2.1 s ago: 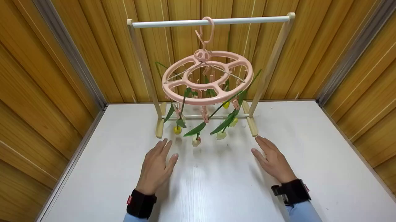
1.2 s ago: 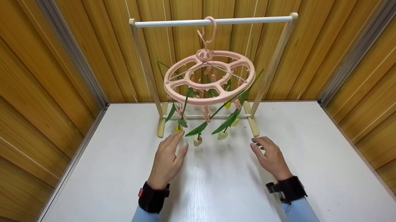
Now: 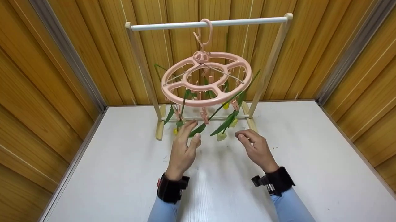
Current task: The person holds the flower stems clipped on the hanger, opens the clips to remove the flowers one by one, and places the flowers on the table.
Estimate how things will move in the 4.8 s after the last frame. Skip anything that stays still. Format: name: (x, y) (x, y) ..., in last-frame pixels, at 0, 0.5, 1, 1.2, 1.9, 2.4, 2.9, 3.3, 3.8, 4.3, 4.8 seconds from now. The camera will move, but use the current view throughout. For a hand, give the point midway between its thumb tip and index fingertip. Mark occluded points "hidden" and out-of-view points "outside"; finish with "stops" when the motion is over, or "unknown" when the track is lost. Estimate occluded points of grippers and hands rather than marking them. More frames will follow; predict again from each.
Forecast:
cream tulip: (209, 120) (209, 120) (209, 120) (209, 120) (209, 120) (216, 118) (219, 119) (217, 119) stops
left hand: (202, 129) (203, 129) (204, 128) (205, 127) (207, 124) (208, 121) stops
right hand: (240, 137) (234, 131) (230, 128) (229, 126) (225, 122) (219, 120) (212, 123) (211, 126) (212, 129) (211, 132) (211, 134)

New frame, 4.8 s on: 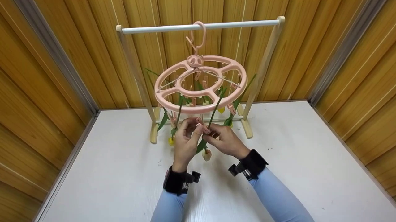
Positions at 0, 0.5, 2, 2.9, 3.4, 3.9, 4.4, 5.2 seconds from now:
cream tulip: (210, 124) (209, 125) (211, 126) (211, 128) (214, 129) (226, 131) (239, 132) (255, 133)
left hand: (204, 124) (204, 124) (205, 125) (203, 125) (200, 123) (201, 122) (204, 128) (207, 138)
right hand: (206, 138) (207, 138) (208, 138) (209, 140) (213, 142) (226, 143) (238, 141) (256, 140)

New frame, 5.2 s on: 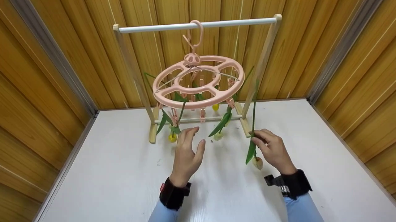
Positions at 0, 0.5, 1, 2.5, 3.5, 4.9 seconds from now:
cream tulip: (253, 131) (266, 130) (271, 134) (272, 144) (271, 151) (267, 150)
left hand: (205, 136) (212, 140) (217, 144) (225, 150) (224, 151) (213, 141)
right hand: (254, 138) (267, 137) (273, 138) (277, 149) (274, 154) (260, 146)

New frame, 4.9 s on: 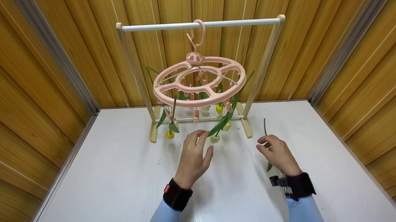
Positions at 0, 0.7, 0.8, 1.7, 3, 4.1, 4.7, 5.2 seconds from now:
yellow tulip: (173, 118) (173, 118) (173, 118) (173, 118) (183, 121) (192, 125) (197, 126) (196, 127)
left hand: (214, 141) (192, 132) (188, 131) (172, 124) (177, 124) (187, 125) stops
right hand: (261, 146) (241, 146) (239, 145) (228, 132) (206, 136) (195, 136) stops

